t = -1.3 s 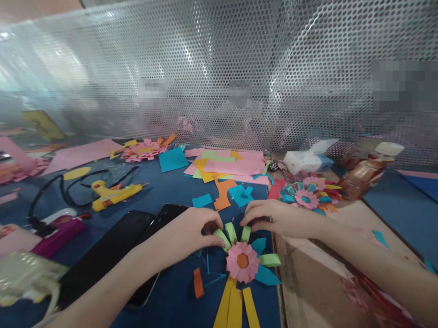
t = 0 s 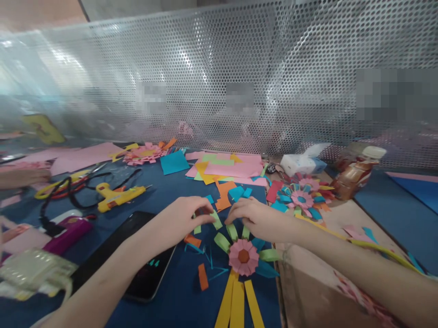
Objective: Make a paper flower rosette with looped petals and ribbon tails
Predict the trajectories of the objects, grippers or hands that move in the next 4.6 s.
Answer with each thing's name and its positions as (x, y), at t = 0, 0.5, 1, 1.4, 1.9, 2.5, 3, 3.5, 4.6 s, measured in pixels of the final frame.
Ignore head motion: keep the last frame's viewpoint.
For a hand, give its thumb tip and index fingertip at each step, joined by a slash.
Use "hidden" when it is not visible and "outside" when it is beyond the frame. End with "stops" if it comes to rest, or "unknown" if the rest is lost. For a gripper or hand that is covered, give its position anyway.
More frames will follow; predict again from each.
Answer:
light green paper loop: (216, 220) (215, 219) (217, 206) (274, 266) (264, 305) (261, 317) (262, 301) (264, 289) (263, 285)
light green paper loop: (198, 228) (198, 228) (195, 226) (197, 229) (205, 244) (214, 271) (216, 269) (218, 273) (221, 268)
left hand: (217, 216)/(215, 218) (201, 204)/(207, 206) (188, 216)/(199, 218) (190, 219)/(197, 221) (200, 231)/(201, 235) (207, 259)/(217, 261) (210, 267)/(219, 263) (213, 272)/(213, 276) (215, 266)/(228, 264)
right hand: (248, 218)/(226, 228) (228, 204)/(210, 212) (224, 203)/(214, 203) (279, 274)/(268, 255) (282, 326)/(266, 309) (289, 327)/(262, 314) (282, 315)/(261, 298) (278, 301)/(270, 295) (272, 298)/(266, 286)

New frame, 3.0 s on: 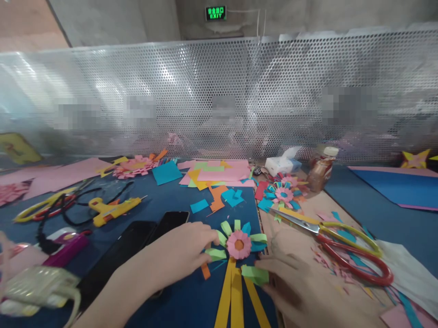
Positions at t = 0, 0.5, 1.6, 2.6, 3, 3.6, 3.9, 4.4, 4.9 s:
light green paper loop: (255, 274) (255, 267) stops
left hand: (210, 255)/(217, 252) (213, 258)/(213, 262) (215, 254)/(225, 251) (214, 236)/(217, 235) (215, 238)/(215, 239) (214, 242)/(215, 238) (214, 237)/(219, 234) (213, 250)/(215, 230) (218, 269)/(225, 229)
right hand: (270, 281)/(253, 272) (267, 273)/(261, 270) (262, 269)/(257, 264) (268, 236)/(262, 237) (266, 231)/(263, 237) (244, 214)/(235, 216) (237, 215)/(229, 212) (239, 216)/(218, 221) (231, 219)/(222, 224)

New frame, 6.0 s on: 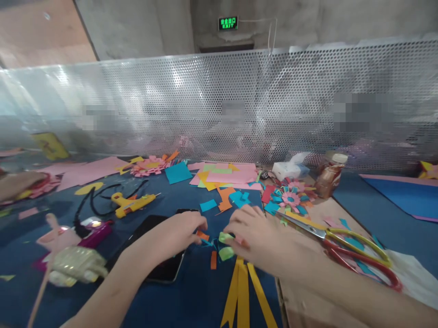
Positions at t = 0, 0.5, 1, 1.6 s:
orange paper loop: (214, 260) (232, 266) (256, 274) (249, 260)
orange paper loop: (203, 236) (203, 236) (232, 271) (239, 262)
left hand: (197, 235)/(204, 232) (197, 233)/(201, 236) (229, 276)/(230, 276) (234, 263)/(229, 266)
right hand: (227, 237)/(228, 237) (212, 265)/(216, 267) (283, 304)/(262, 292) (259, 273)/(252, 270)

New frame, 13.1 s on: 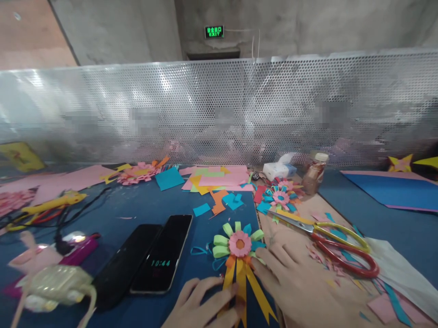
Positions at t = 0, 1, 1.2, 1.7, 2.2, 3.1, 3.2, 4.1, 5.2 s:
left hand: (238, 319)/(242, 305) (234, 316)/(244, 305) (234, 315)/(243, 305) (235, 317)/(240, 307) (236, 313)/(242, 306) (235, 312)/(242, 305) (236, 316)/(242, 305) (228, 320)/(231, 294) (227, 260)/(232, 258)
right hand: (266, 264)/(254, 264) (270, 263)/(258, 257) (267, 264)/(256, 256) (257, 267)/(255, 258) (254, 268)/(250, 258) (270, 316)/(249, 295) (271, 315)/(248, 295) (252, 292)/(239, 277) (254, 295)/(239, 280)

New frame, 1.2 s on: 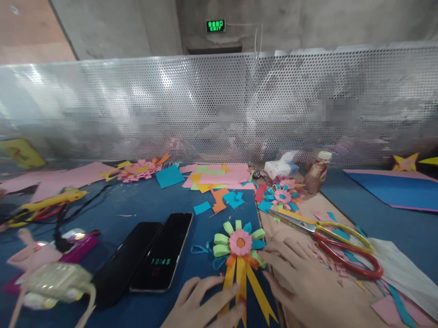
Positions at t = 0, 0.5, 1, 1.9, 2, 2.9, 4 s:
left hand: (235, 315)/(244, 305) (236, 317)/(241, 307) (237, 313)/(243, 307) (235, 312)/(243, 305) (236, 316)/(243, 305) (228, 321)/(232, 294) (228, 260)/(233, 257)
right hand: (269, 264)/(258, 256) (258, 266)/(256, 258) (255, 268)/(251, 258) (271, 317)/(250, 295) (272, 315)/(249, 295) (253, 292)/(239, 276) (255, 295)/(240, 280)

